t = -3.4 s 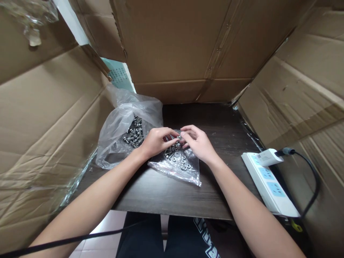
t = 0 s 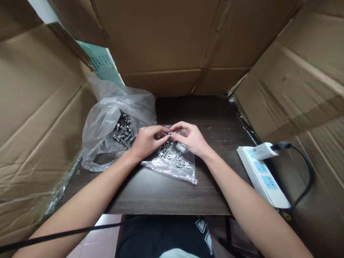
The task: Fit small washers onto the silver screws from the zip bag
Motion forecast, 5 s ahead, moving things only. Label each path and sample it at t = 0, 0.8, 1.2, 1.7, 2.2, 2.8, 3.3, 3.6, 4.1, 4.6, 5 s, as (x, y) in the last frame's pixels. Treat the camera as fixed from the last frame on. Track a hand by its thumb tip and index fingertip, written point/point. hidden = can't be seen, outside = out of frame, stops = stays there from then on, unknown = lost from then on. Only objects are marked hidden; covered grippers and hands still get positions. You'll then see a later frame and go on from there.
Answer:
right hand: (170, 134)/(169, 130) (168, 133)/(169, 129) (168, 134)/(170, 125) (175, 127)/(176, 128) (176, 128)/(177, 127) (173, 130)/(173, 132) (173, 131)/(174, 128) (175, 127)/(175, 129) (172, 133)/(174, 127) (175, 128)/(176, 128) (173, 129)/(175, 128)

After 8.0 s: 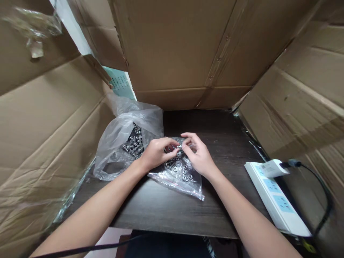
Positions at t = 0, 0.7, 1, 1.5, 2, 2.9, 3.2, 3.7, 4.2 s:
right hand: (183, 144)/(181, 138) (187, 140)/(184, 135) (188, 142)/(185, 134) (183, 142)/(185, 153) (183, 146)/(181, 148) (178, 147)/(180, 143) stops

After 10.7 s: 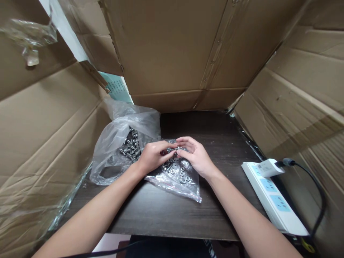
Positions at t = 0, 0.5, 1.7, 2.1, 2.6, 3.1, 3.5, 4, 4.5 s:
right hand: (175, 151)/(177, 142) (177, 146)/(177, 143) (178, 145)/(178, 140) (175, 147)/(176, 144) (175, 148)/(176, 145) (178, 144)/(177, 145) (179, 143)/(178, 146) (180, 147)/(177, 138) (179, 147)/(177, 139)

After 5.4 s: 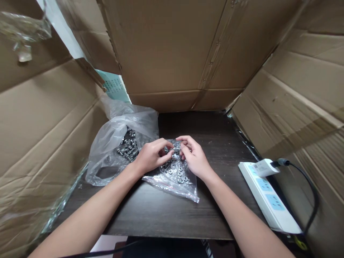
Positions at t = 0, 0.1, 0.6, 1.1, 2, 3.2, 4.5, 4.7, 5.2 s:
right hand: (180, 146)/(176, 141) (179, 148)/(175, 141) (175, 145)/(175, 142) (174, 146)/(174, 142) (174, 146)/(175, 143) (177, 142)/(178, 143) (172, 151)/(175, 142) (174, 145)/(175, 146) (173, 147)/(174, 146)

